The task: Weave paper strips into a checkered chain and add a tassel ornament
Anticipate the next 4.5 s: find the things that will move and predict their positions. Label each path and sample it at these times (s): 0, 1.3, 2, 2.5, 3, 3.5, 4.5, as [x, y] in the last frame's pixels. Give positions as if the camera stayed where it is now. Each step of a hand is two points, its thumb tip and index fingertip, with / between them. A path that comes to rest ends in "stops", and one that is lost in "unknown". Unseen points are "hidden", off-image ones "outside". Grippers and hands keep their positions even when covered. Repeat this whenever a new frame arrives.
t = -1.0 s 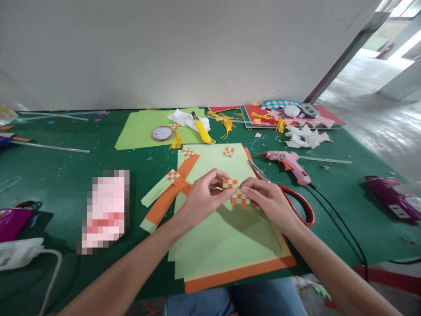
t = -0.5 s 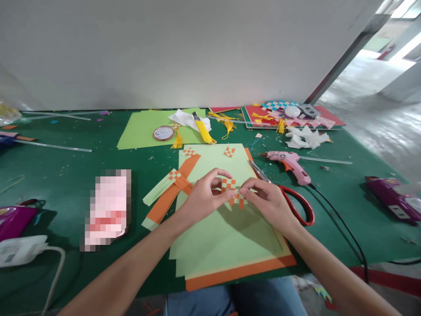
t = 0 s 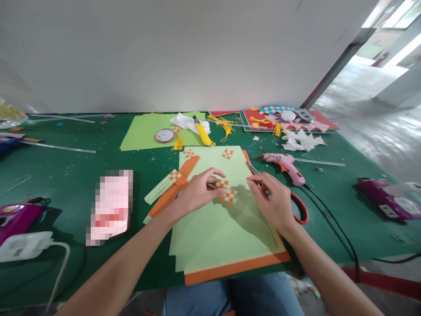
pink hot glue gun: [285, 163] [283, 158] [246, 174] [246, 174] [243, 177] [245, 176] [249, 174]
checkered woven paper chain: [226, 190] [217, 189] stops
left hand: [228, 191]/[225, 181] [220, 186]/[220, 177] [218, 184]/[217, 176] stops
right hand: [251, 183]/[248, 185] [280, 168]/[289, 165] [255, 186]/[257, 175] [256, 186]/[256, 175] [256, 188]/[255, 177] [257, 186]/[257, 178] [255, 187]/[262, 173]

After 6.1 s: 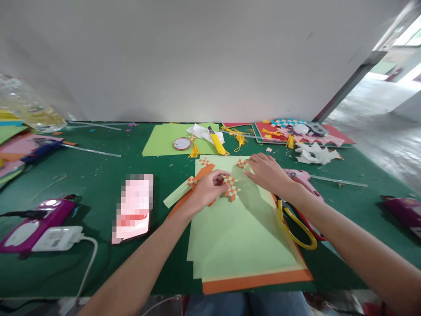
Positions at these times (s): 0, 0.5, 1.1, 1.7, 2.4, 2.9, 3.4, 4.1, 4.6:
checkered woven paper chain: [230, 187] [231, 186] [230, 179] [232, 182] [229, 181] [234, 178] [235, 180] stops
small checkered woven paper piece: [242, 163] [247, 165] [256, 169] [249, 184] [245, 185] [251, 184] [252, 185] [252, 187] [253, 189]
left hand: [232, 186]/[231, 177] [233, 186]/[231, 175] [233, 182]/[229, 177] [235, 183]/[231, 181] [233, 182]/[229, 180] [236, 179]/[232, 171] [238, 182]/[234, 174] [241, 184]/[237, 175] [241, 185]/[238, 177]
right hand: [247, 170]/[248, 166] [245, 159]/[245, 163] [257, 167]/[263, 169] [250, 191]/[250, 195] [249, 198]/[241, 194] [243, 186]/[251, 196] [244, 187]/[255, 198] [244, 190]/[246, 190] [245, 190]/[247, 192]

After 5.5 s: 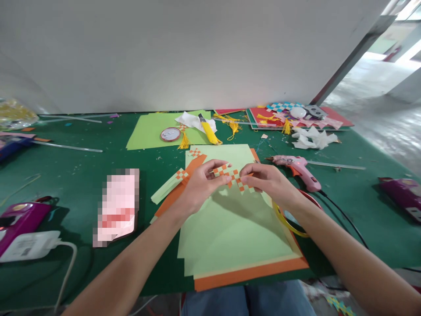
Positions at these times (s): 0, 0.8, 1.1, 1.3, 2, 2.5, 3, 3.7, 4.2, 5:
checkered woven paper chain: [228, 174] [225, 174] [225, 174] [224, 174] [234, 192] [229, 187] [228, 186] [227, 191] stops
small checkered woven paper piece: [245, 184] [242, 187] [242, 187] [242, 185] [252, 210] [250, 202] [250, 203] [235, 200] stops
small checkered woven paper piece: [195, 153] [195, 153] [195, 153] [195, 153] [195, 153] [195, 153] [193, 152] [235, 165] [239, 172] [230, 170]
left hand: [233, 177]/[229, 166] [236, 181]/[233, 170] [237, 183]/[234, 170] [236, 181]/[233, 168] [248, 205]/[248, 191] [246, 198]/[239, 192] [245, 198]/[242, 185] [226, 171]/[226, 169] [235, 176]/[236, 185] [227, 177]/[226, 181]
right hand: [240, 178]/[242, 183] [237, 180]/[240, 186] [239, 178]/[240, 184] [240, 175]/[242, 183] [244, 163]/[245, 170] [202, 158]/[200, 153] [198, 159]/[197, 154] [238, 166]/[234, 160] [241, 174]/[235, 161] [231, 175]/[227, 164]

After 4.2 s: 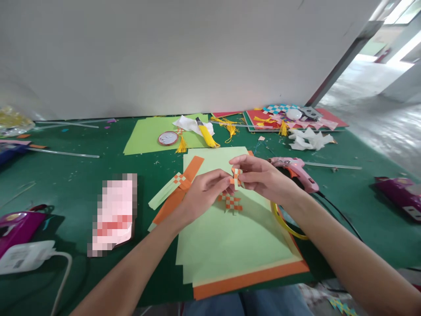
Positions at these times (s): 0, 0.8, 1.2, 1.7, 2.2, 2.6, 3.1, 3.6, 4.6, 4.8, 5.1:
small checkered woven paper piece: [236, 176] [227, 174] [226, 174] [226, 173] [227, 174] [228, 175] [230, 175] [231, 177] [235, 178] [249, 182] [254, 194]
left hand: [233, 180]/[234, 189] [225, 181]/[224, 185] [224, 177]/[225, 183] [226, 177]/[225, 183] [226, 178]/[225, 184] [235, 178]/[228, 187] [235, 180]/[230, 187] [237, 185]/[231, 189] [225, 173]/[227, 171] [238, 194]/[241, 189] [241, 202]/[241, 198]
right hand: [238, 178]/[232, 164] [229, 179]/[224, 168] [225, 182]/[226, 180] [231, 172]/[234, 185] [230, 175]/[231, 184] [231, 177]/[232, 183] [232, 175]/[234, 183] [232, 173]/[235, 181] [240, 180]/[241, 185] [254, 183]/[253, 188] [261, 193]/[267, 203]

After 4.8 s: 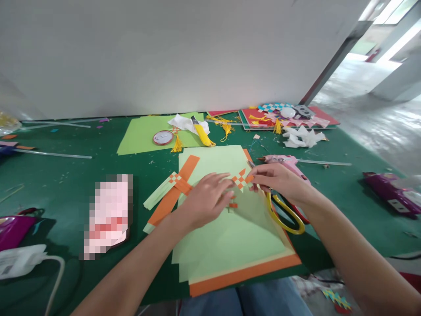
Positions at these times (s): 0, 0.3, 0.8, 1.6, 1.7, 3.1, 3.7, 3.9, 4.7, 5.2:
pink hot glue gun: [288, 163] [288, 163] [288, 163] [288, 163] [288, 163] [275, 183] [275, 184] [275, 184] [277, 183] [307, 171]
small checkered woven paper piece: [243, 180] [247, 191] [247, 204] [246, 208] [245, 207] [242, 209] [242, 210] [242, 210] [242, 210] [245, 207]
left hand: [232, 192]/[236, 188] [236, 200]/[236, 196] [244, 210]/[245, 201] [245, 211]/[243, 212] [244, 211]/[242, 211] [243, 211]/[243, 211] [243, 211]/[243, 211] [243, 211]/[242, 211] [242, 210]/[240, 212] [242, 211]/[245, 210]
right hand: [248, 181]/[247, 186] [255, 190]/[260, 201] [252, 200]/[255, 205] [271, 186]/[275, 193] [285, 174]/[290, 179] [288, 195]/[288, 190] [291, 195]/[287, 197] [292, 195]/[286, 196] [292, 196]/[287, 198] [319, 187]/[310, 187]

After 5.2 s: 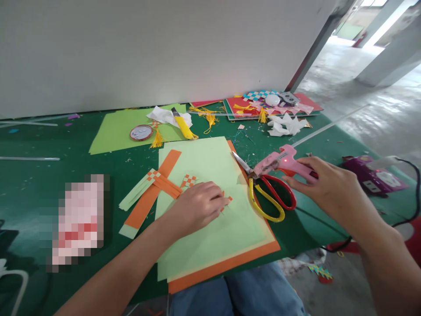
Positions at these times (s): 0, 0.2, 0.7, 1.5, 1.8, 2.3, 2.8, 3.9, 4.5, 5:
pink hot glue gun: [285, 161] [288, 160] [293, 158] [292, 157] [292, 157] [289, 161] stops
small checkered woven paper piece: [226, 201] [227, 201] [228, 200] [224, 200] [222, 202] [221, 194] [221, 196] [223, 191] stops
left hand: [222, 206]/[226, 204] [223, 204]/[228, 200] [227, 199]/[225, 197] [226, 206]/[226, 191] [223, 203]/[224, 195] [222, 192]/[222, 180] [223, 193]/[223, 181] [225, 198]/[217, 195] [217, 197]/[218, 199] [216, 196]/[218, 198]

